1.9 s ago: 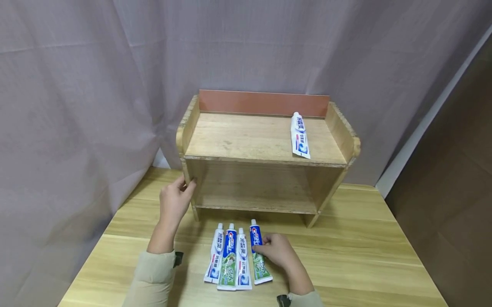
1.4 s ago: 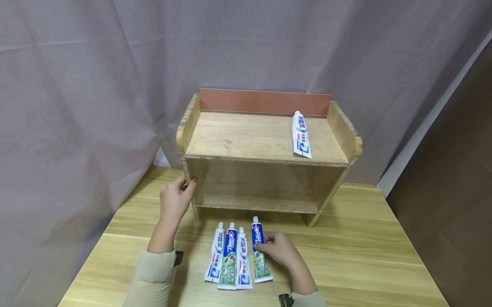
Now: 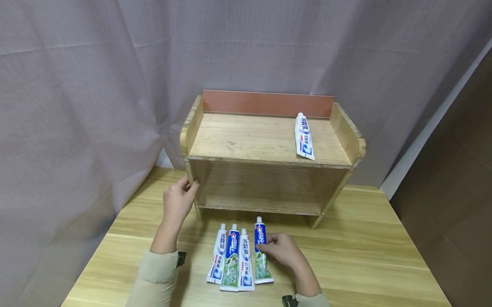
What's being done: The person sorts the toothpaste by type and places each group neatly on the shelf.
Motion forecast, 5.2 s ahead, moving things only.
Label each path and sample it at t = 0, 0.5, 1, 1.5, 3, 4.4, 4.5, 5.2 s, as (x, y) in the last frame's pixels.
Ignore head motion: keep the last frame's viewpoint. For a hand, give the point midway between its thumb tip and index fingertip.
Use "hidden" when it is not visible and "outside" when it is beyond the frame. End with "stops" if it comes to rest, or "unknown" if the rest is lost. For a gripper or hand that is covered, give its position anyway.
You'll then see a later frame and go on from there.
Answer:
blue and green Crest toothpaste tube: (261, 253) (262, 252) (263, 248) (265, 247) (267, 246) (271, 235) (272, 234) (272, 228)
right hand: (268, 246) (268, 245) (270, 242) (272, 241) (274, 240) (278, 229) (278, 228) (280, 223)

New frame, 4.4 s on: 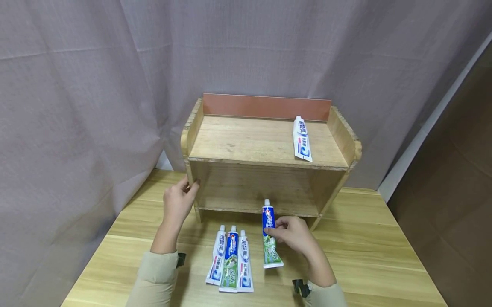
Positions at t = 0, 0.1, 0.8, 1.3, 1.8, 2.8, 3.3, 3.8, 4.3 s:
blue and green Crest toothpaste tube: (270, 235) (270, 234) (271, 229) (273, 225) (277, 218) (282, 205) (283, 198) (285, 192) (285, 191)
right hand: (276, 230) (277, 229) (279, 224) (281, 221) (285, 214) (290, 199) (291, 195) (292, 189) (296, 184)

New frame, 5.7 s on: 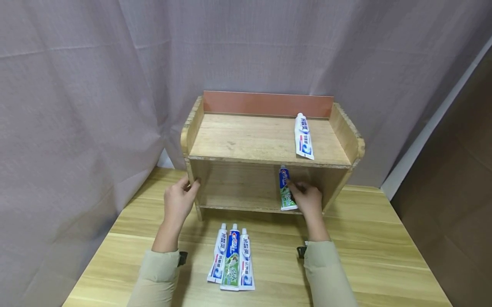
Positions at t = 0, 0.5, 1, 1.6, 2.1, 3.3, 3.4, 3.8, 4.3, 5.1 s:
right hand: (299, 183) (300, 189) (301, 193) (303, 196) (308, 195) (288, 204) (286, 204) (275, 212) (269, 218) (265, 223)

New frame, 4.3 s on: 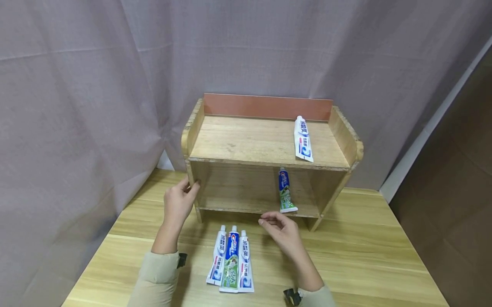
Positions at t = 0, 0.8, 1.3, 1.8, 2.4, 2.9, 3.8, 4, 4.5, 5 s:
left hand: (208, 181) (208, 181) (208, 181) (208, 180) (207, 180) (208, 188) (211, 195) stops
right hand: (269, 220) (265, 224) (261, 229) (257, 239) (254, 252) (253, 257) (254, 257) (256, 256) (258, 256) (258, 249)

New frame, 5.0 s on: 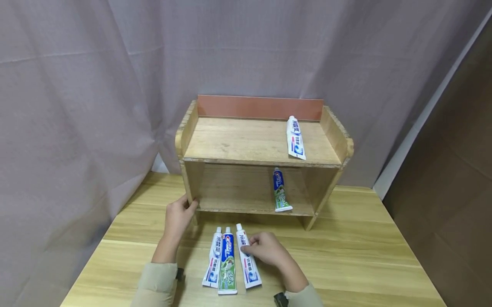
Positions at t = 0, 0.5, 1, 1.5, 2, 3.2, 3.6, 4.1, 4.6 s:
white toothpaste tube with blue lettering: (248, 258) (251, 251) (251, 250) (253, 247) (254, 243) (254, 237) (254, 235) (255, 231) (255, 225)
right hand: (254, 249) (257, 242) (258, 240) (259, 237) (260, 233) (261, 229) (261, 227) (261, 223) (263, 217)

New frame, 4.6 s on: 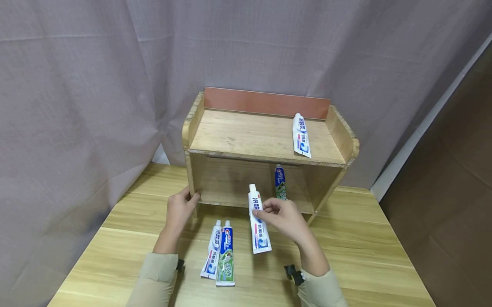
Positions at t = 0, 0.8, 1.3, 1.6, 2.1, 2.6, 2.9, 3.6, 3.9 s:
white toothpaste tube with blue lettering: (258, 220) (259, 210) (259, 203) (259, 198) (259, 191) (260, 184) (260, 177) (263, 143) (262, 128)
right hand: (265, 212) (265, 203) (266, 196) (266, 191) (266, 185) (267, 178) (268, 171) (272, 136) (270, 121)

